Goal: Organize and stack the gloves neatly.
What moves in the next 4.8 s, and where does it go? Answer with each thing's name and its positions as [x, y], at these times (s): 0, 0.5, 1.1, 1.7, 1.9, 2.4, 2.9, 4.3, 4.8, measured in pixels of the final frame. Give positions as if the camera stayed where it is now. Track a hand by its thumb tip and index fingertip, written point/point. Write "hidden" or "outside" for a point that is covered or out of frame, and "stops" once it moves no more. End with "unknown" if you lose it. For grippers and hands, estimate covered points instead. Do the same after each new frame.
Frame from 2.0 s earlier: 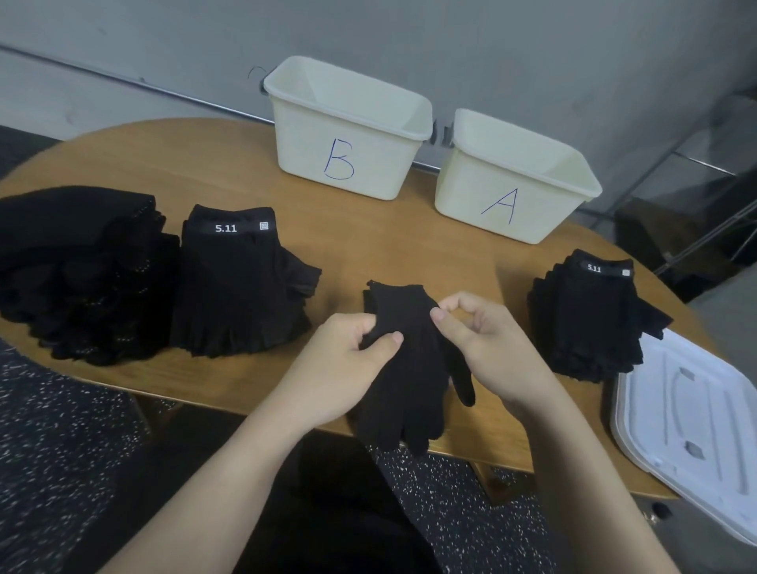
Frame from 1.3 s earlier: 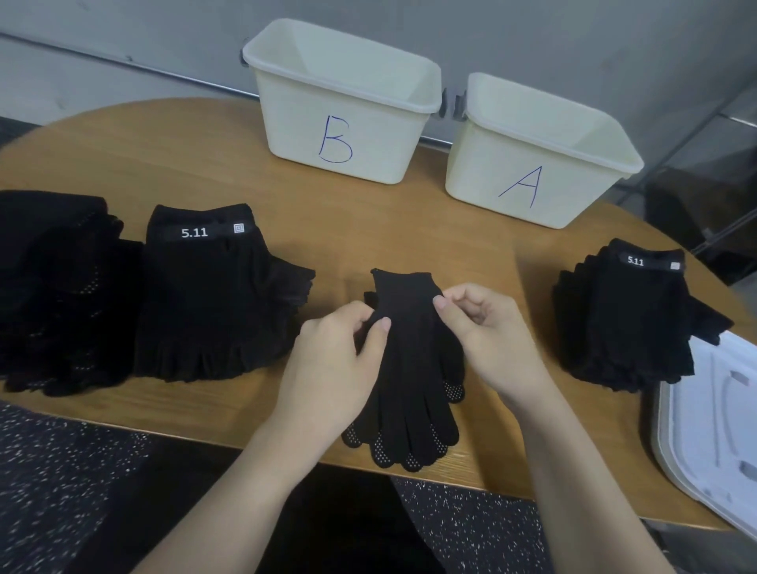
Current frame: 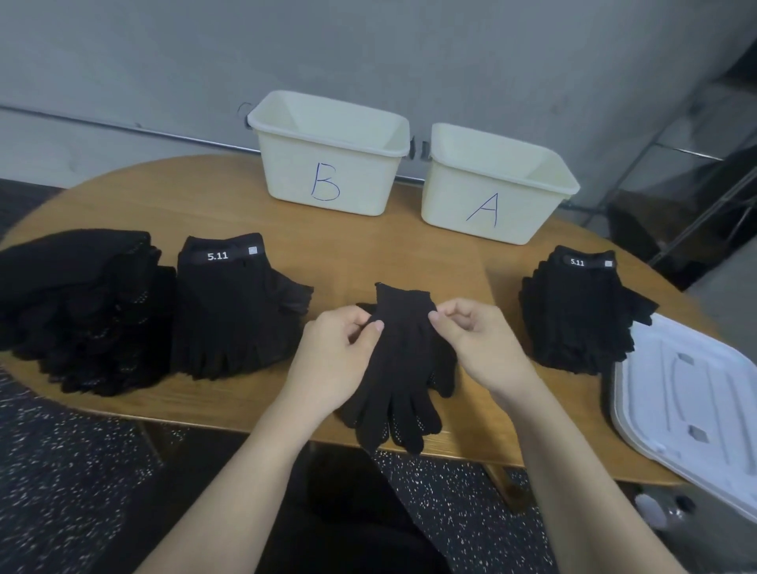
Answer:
black full-finger knit gloves: [400, 363] [391, 368] [386, 372] [399, 382] [402, 370] [409, 368] [461, 380] [431, 371] [415, 348]
left hand: [377, 319]/[377, 339] [361, 326]/[361, 339] [362, 317]/[353, 329] [411, 355]/[409, 306] [423, 384]/[415, 311] [389, 318]/[392, 302] [377, 336]/[386, 316] [401, 340]/[381, 312] [392, 308]/[390, 290]
right hand: [435, 310]/[428, 328] [421, 311]/[415, 323] [409, 325]/[417, 333] [425, 344]/[428, 343] [436, 375]/[443, 367] [425, 398]/[435, 354] [387, 345]/[393, 309] [459, 390]/[483, 348] [461, 395]/[480, 350]

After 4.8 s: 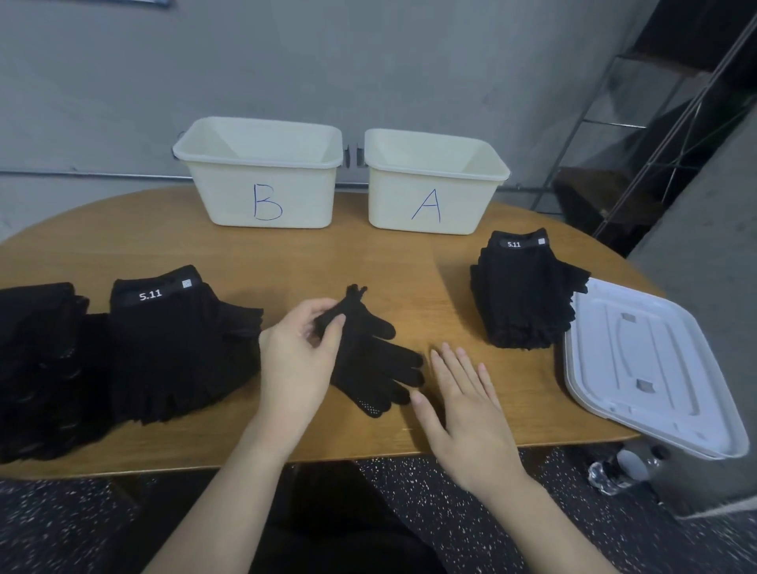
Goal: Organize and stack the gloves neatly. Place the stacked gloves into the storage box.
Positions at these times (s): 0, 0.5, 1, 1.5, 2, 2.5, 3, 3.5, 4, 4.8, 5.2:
black full-finger knit gloves: [367, 353] [387, 361] [392, 365] [375, 358] [374, 366] [365, 386] [246, 367] outside outside outside outside
left hand: [338, 318]/[335, 300] [377, 372]/[377, 348] [387, 351]/[389, 323] [396, 371]/[361, 314] [363, 361]/[342, 355] [363, 370]/[350, 368] [241, 370]/[237, 338] outside outside outside outside
right hand: [417, 390]/[433, 344] [413, 400]/[424, 362] [415, 400]/[425, 362] [398, 372]/[390, 345] [391, 386]/[396, 370] [378, 383]/[361, 347] [266, 336]/[272, 341] outside [8, 293]/[40, 314] outside outside

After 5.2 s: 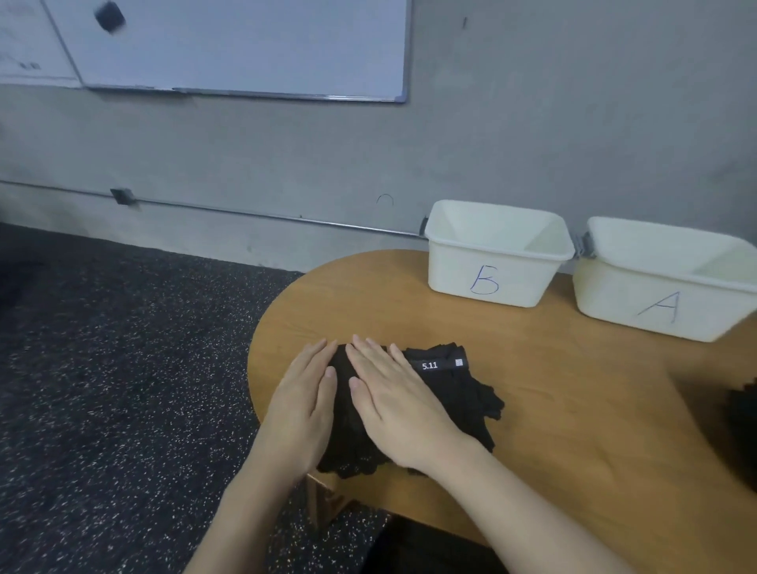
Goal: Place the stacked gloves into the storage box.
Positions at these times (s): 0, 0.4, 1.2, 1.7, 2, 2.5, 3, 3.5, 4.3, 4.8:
black full-finger knit gloves: [343, 400] [383, 395] stops
white storage box marked B: [494, 253] [494, 253] [494, 253] [499, 242] [496, 240] [595, 234] [682, 434] [666, 433] [685, 428] [685, 428]
left hand: [330, 368]/[335, 340] [357, 317]/[350, 289] [492, 256]/[505, 222] [476, 254]/[468, 256] [472, 252]/[462, 253] [564, 254]/[539, 254] [662, 470]/[636, 469] [670, 486]/[646, 468] [446, 370]/[445, 334] [434, 383]/[433, 349]
right hand: [351, 377]/[349, 340] [447, 311]/[441, 275] [592, 285]/[592, 267] [542, 265]/[533, 257] [536, 256]/[542, 261] [669, 277]/[716, 292] outside outside [482, 355]/[481, 331] [453, 379]/[465, 362]

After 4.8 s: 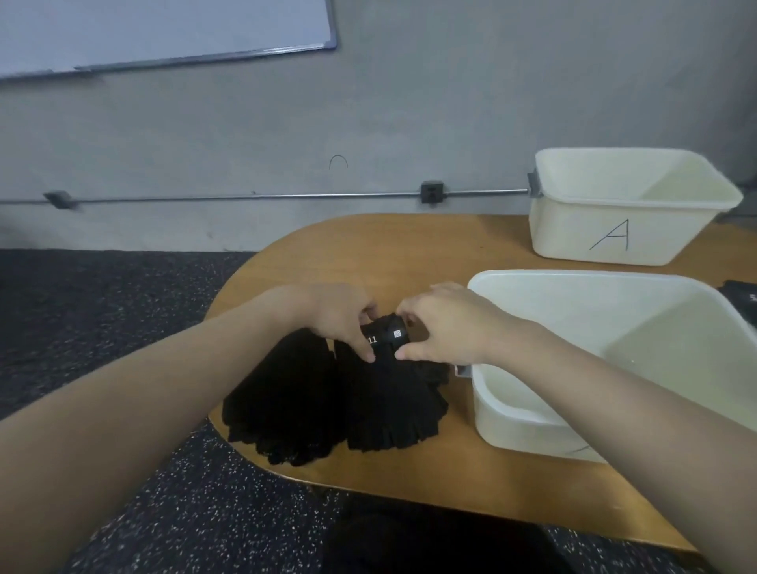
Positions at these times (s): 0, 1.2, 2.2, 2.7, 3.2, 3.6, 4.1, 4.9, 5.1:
stack of black 5.11 fingerless gloves: [393, 385] [394, 391] [389, 359] [474, 277] [549, 337] [539, 365] [534, 366] [532, 376] [532, 376]
left hand: [374, 360]/[376, 323] [373, 366]/[368, 329] [379, 332]/[388, 304] [498, 221]/[477, 204] [573, 285]/[552, 267] [533, 330]/[530, 315] [499, 295]/[508, 293] [402, 328]/[404, 298] [395, 350]/[393, 307]
right hand: [391, 354]/[405, 333] [389, 358]/[395, 335] [389, 339]/[387, 318] [499, 256]/[481, 209] [569, 316]/[551, 287] [542, 353]/[530, 340] [523, 359]/[520, 350] [446, 287]/[437, 264] [419, 305]/[413, 280]

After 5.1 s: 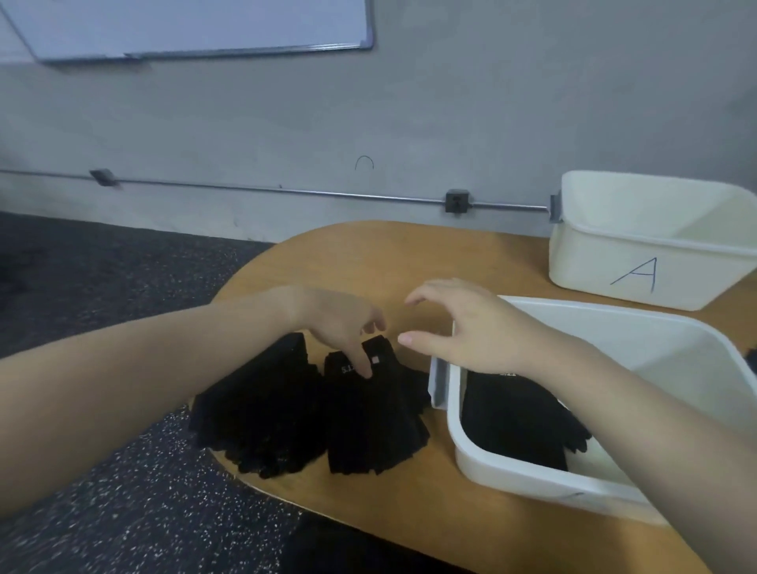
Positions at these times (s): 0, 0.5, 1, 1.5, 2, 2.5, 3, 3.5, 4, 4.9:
stack of black 5.11 fingerless gloves: [374, 408] [374, 410] [375, 412] [378, 365] [357, 324] [537, 342] [548, 397] [521, 397] [512, 401] [495, 420]
left hand: [376, 372]/[385, 325] [374, 386]/[376, 346] [372, 390]/[377, 364] [367, 359]/[379, 317] [348, 322]/[358, 259] [562, 302]/[595, 200] [577, 374]/[605, 312] [540, 383]/[563, 342] [541, 359]/[565, 321] [505, 356]/[535, 355]
right hand: [400, 332]/[402, 302] [402, 356]/[396, 306] [409, 357]/[397, 318] [393, 364]/[404, 285] [364, 346]/[372, 287] [559, 316]/[560, 287] [578, 389]/[584, 379] [546, 400]/[541, 390] [534, 390]/[535, 396] [525, 409]/[528, 417]

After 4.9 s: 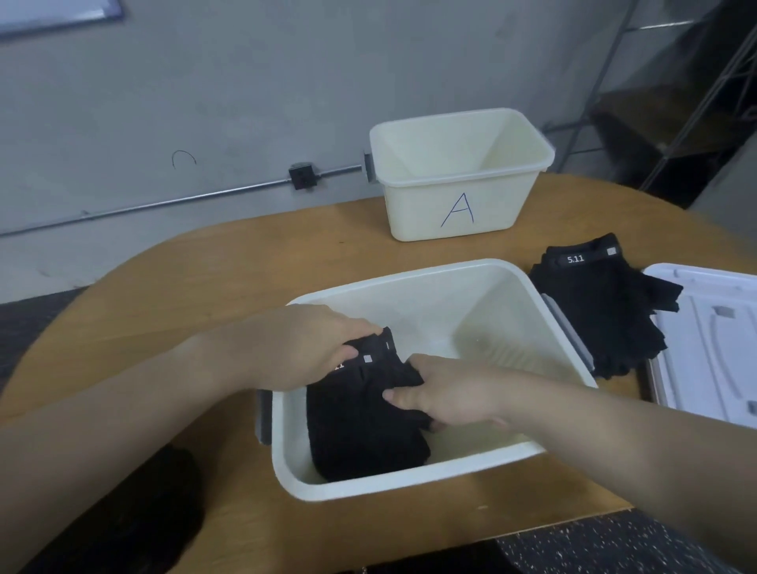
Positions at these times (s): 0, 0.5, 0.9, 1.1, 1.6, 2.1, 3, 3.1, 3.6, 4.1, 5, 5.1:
stack of black 5.11 fingerless gloves: [606, 302] [606, 302] [606, 302] [598, 303] [600, 294] [596, 286] [596, 289] [597, 288] [629, 283] outside [475, 408] [476, 405]
left hand: [355, 341]/[385, 327] [381, 325]/[397, 319] [569, 244]/[564, 236] [579, 256]/[564, 244] [605, 254]/[577, 273] [573, 241]/[576, 270] [570, 271]/[567, 270] [575, 268]/[573, 269] [600, 259]/[625, 243] outside/[705, 149] [451, 367]/[455, 321] [452, 367]/[456, 325]
right hand: [384, 388]/[394, 390] [479, 353]/[460, 327] [624, 304]/[617, 281] [595, 312]/[606, 278] [555, 316]/[602, 291] [564, 289]/[600, 286] [573, 278]/[602, 298] [552, 284]/[598, 298] [653, 278]/[655, 272] outside [514, 366]/[515, 308] [512, 366]/[515, 310]

